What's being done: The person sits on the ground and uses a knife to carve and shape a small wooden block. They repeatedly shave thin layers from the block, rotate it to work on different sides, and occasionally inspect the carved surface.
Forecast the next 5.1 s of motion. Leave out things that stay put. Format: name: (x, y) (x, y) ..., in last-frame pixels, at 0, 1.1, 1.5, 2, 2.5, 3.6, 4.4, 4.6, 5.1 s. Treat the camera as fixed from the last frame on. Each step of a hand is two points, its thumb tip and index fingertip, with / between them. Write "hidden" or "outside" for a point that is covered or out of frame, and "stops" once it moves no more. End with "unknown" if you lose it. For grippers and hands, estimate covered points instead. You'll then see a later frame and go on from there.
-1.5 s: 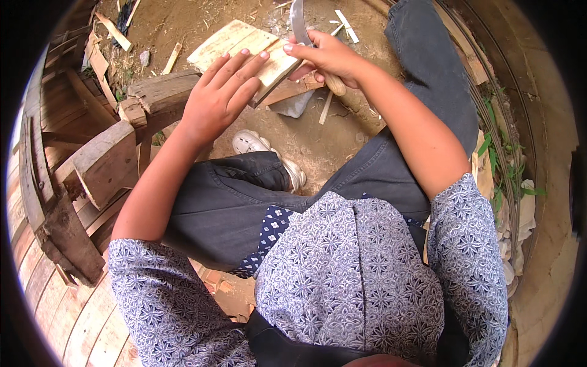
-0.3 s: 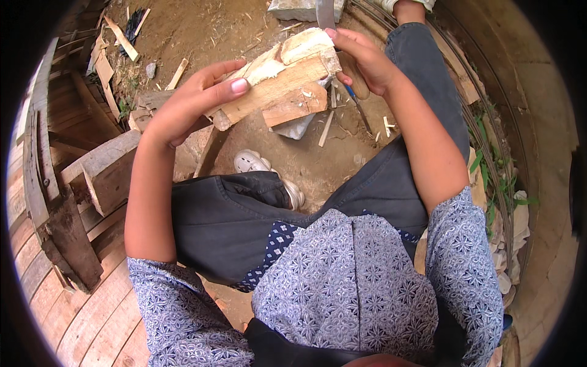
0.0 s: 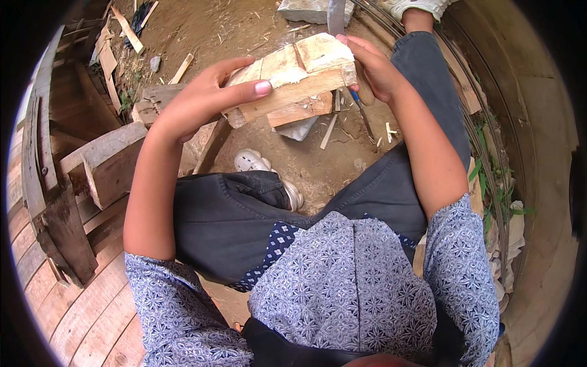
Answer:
small wooden box with rounded back: (290, 78) (292, 68) (289, 69) (280, 73) (282, 72) (285, 72) (301, 55) (299, 55) (290, 57)
curved knife with wooden handle: (337, 26) (336, 24) (334, 25) (331, 31) (331, 31) (331, 30) (348, 18) (351, 19) (345, 24)
left hand: (262, 86)/(252, 66) (226, 39)/(246, 62) (226, 39)/(250, 60) (229, 43)/(248, 63) (233, 44)/(252, 66) (235, 42)/(253, 64) (257, 84)/(243, 34) (260, 93)/(244, 30) (258, 81)/(233, 31)
right hand: (338, 37)/(330, 53) (343, 37)/(322, 46) (343, 36)/(321, 48) (334, 41)/(322, 58) (336, 40)/(318, 56) (338, 39)/(318, 52) (353, 33)/(330, 38) (354, 30)/(333, 31) (337, 42)/(325, 40)

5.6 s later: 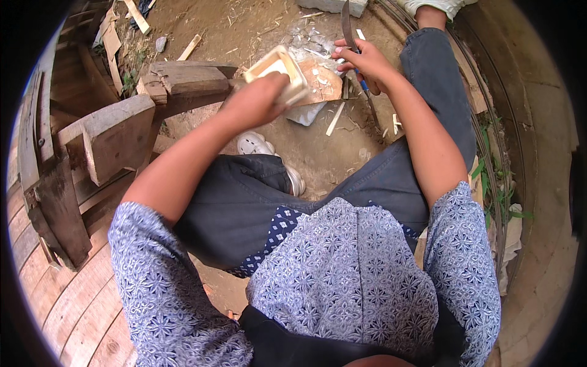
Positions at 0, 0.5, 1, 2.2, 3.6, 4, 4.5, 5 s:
small wooden box with rounded back: (277, 75) (276, 94) (287, 96) (330, 46) (321, 55) (311, 56) (317, 6) hidden
curved knife with wooden handle: (351, 42) (349, 50) (336, 66) (370, 84) (358, 90) (355, 100) (407, 73) hidden
left hand: (283, 108)/(282, 89) (269, 118)/(279, 67) (287, 97)/(275, 59) (319, 68)/(299, 47) (311, 58)/(304, 61) (240, 55)/(298, 50) (263, 21)/(300, 13) unknown
right hand: (337, 51)/(337, 46) (334, 56)/(335, 52) (328, 74)/(334, 78) (358, 81)/(363, 82) (346, 76)/(343, 72) (344, 77)/(341, 70) (412, 65)/(380, 41) unknown

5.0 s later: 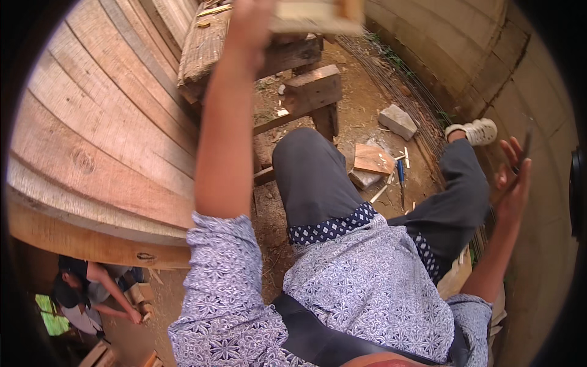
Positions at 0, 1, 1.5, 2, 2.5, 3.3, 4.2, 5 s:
small wooden box with rounded back: (316, 15) (193, 27) (202, 25) stops
curved knife with wooden handle: (521, 161) (409, 158) (402, 135) (446, 54) outside hidden outside hidden
left hand: outside (166, 33)/(158, 46) (153, 42)/(162, 57) (173, 78)/(174, 92) (197, 94)/(183, 116) (201, 89)/(174, 130) (212, 88)/(176, 103) (213, 103)/(174, 112)
right hand: (525, 155)/(508, 136) (418, 163)/(408, 169) (403, 133)/(402, 145) (433, 31)/(426, 46) outside (215, 7)/(218, 6) outside unknown

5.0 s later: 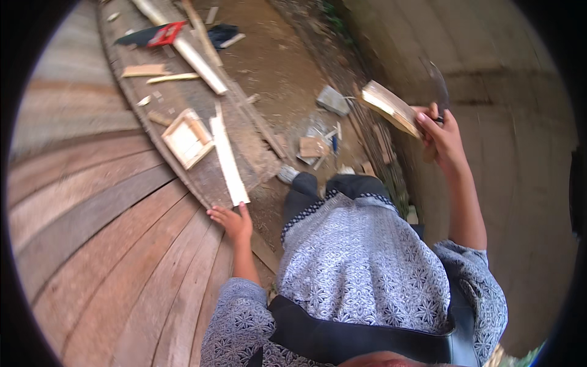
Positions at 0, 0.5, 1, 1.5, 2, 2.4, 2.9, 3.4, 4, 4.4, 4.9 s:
small wooden box with overhanging base: (393, 108) (379, 119) (351, 130) (361, 138) (397, 168) (386, 173) (388, 179) (353, 164) (332, 156) (334, 155) (347, 165)
curved knife with wooden handle: (441, 108) (411, 126) (362, 134) (380, 134) (402, 137) (396, 142) (395, 157) (384, 145) (356, 150) (356, 151) (342, 154)
left hand: (242, 203)/(214, 206) (280, 204)/(284, 202) (341, 132)/(337, 127) (346, 130)/(343, 116) (365, 136)/(365, 124) (357, 142)/(353, 136) (378, 173)/(374, 153) (341, 154)/(341, 143) (323, 170)/(325, 149) (328, 160)/(328, 152) (325, 157)/(325, 147)
right hand: (420, 117)/(433, 119) (396, 140)/(409, 137) (358, 145)/(365, 140) (373, 119)/(378, 122) (391, 136)/(394, 136) (386, 142)/(388, 143) (391, 139)/(389, 144) (385, 132)/(381, 130) (359, 143)/(352, 145) (352, 153)/(349, 153) (342, 165)/(341, 154)

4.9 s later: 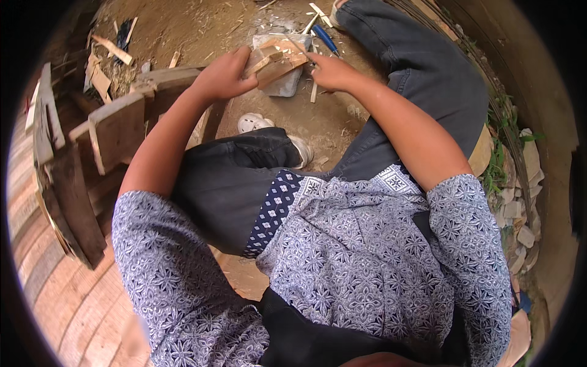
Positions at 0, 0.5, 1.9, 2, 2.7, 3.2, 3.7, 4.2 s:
small wooden box with overhanging base: (261, 64) (267, 86) (270, 79) (271, 77) (274, 75) (270, 64) (269, 54) hidden
curved knife with wooden handle: (305, 52) (290, 82) (290, 70) (290, 67) (287, 65) (290, 61) (304, 63) (304, 66)
left hand: (255, 77)/(246, 60) (267, 102)/(254, 88) (273, 93)/(260, 78) (273, 91)/(259, 77) (276, 88)/(261, 77) (283, 72)/(262, 61) (277, 66)/(258, 51) (272, 64)/(272, 56)
right hand: (313, 70)/(307, 54) (302, 94)/(299, 86) (305, 90)/(307, 80) (303, 90)/(305, 79) (300, 88)/(302, 85) (303, 83)/(305, 81) (313, 83)/(320, 88) (300, 67)/(304, 68)

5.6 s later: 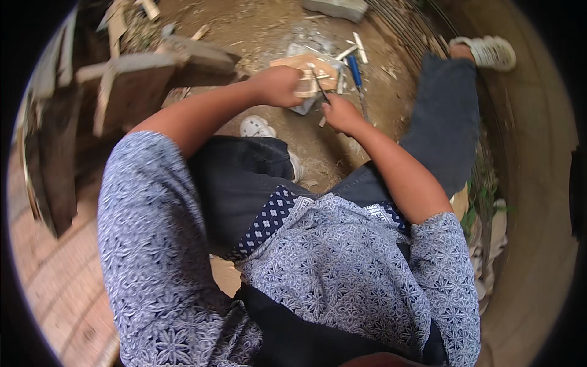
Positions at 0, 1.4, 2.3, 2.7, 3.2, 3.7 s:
right hand: (325, 104)/(327, 99) (322, 104)/(325, 110) (324, 109)/(330, 117) (323, 113)/(328, 117) stops

